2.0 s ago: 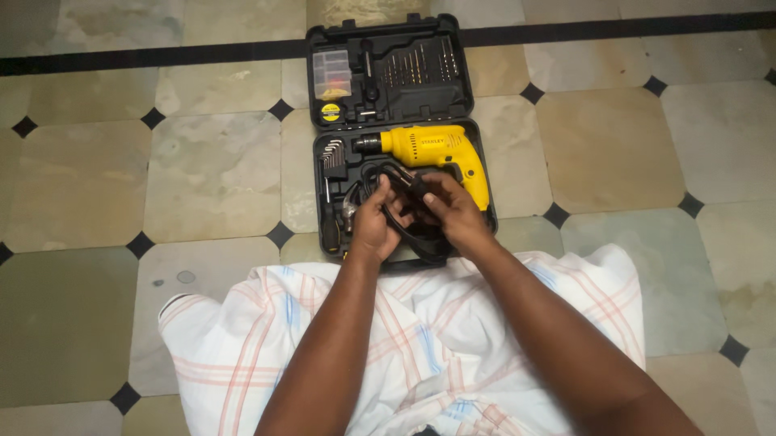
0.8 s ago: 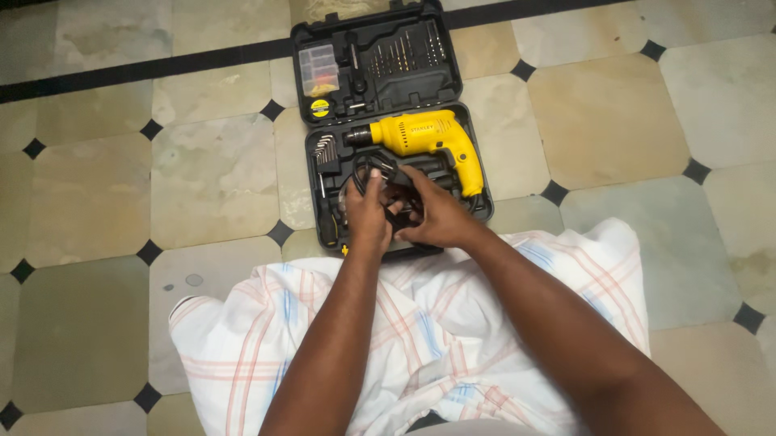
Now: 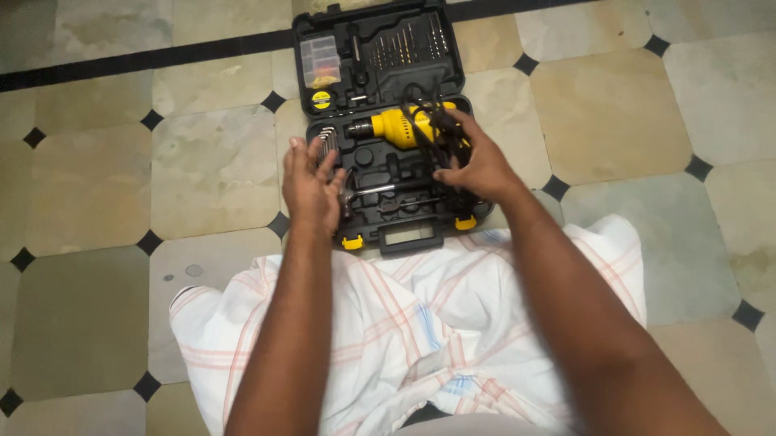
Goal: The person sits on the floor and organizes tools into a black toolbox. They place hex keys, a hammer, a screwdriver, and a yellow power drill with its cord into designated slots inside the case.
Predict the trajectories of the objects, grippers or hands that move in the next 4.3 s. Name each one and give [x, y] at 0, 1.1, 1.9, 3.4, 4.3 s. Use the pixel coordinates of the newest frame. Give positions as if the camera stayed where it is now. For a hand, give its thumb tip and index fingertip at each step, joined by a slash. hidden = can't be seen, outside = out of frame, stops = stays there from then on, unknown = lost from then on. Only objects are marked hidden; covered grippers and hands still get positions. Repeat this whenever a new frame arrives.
black coiled drill power cord: [436, 136] [391, 182] [410, 176] [402, 185] [402, 185]
left hand: [296, 143]/[304, 138] [361, 190]/[352, 176] [398, 209]/[389, 167] [309, 194]/[290, 176] [341, 229]/[322, 205]
right hand: [436, 179]/[442, 112] [414, 197]/[402, 159] [496, 211]/[480, 193] [428, 181]/[424, 145] [429, 172]/[436, 130]

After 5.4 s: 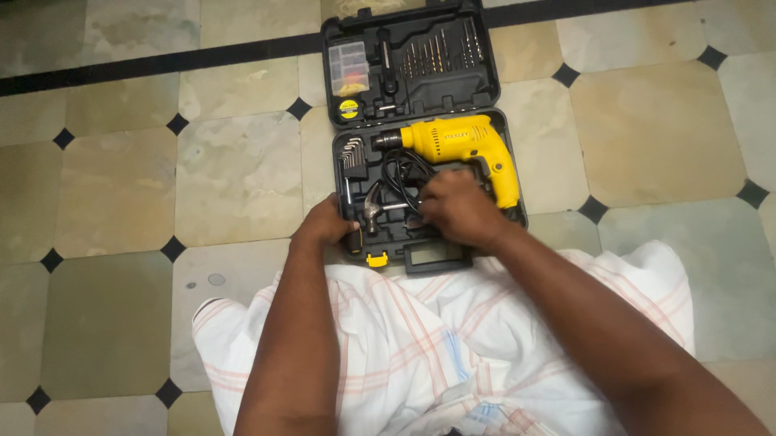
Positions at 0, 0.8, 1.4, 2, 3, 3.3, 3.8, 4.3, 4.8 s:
left hand: [356, 227]/[346, 202] [359, 216]/[342, 194] [362, 202]/[341, 186] [361, 197]/[339, 182] [355, 184]/[338, 162] [374, 183]/[366, 167] [404, 205]/[388, 175] [365, 185]/[352, 161] [381, 190]/[349, 158]
right hand: [432, 216]/[426, 212] [428, 203]/[426, 193] [467, 154]/[487, 111] [460, 160]/[487, 111] [476, 152]/[485, 112] [454, 185]/[448, 164] [427, 215]/[424, 174] [452, 179]/[457, 150] [409, 220]/[406, 187]

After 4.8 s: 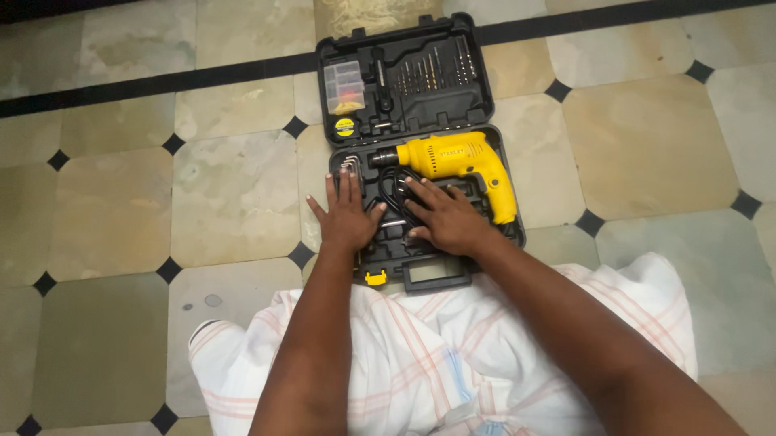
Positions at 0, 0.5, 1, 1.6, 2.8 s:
left hand: [383, 205]/[352, 174] [331, 194]/[318, 185] [337, 189]/[329, 192] [333, 190]/[328, 193] [332, 208]/[317, 187]
right hand: [412, 235]/[408, 202] [394, 222]/[384, 203] [369, 224]/[354, 202] [369, 223]/[354, 200] [369, 220]/[365, 205]

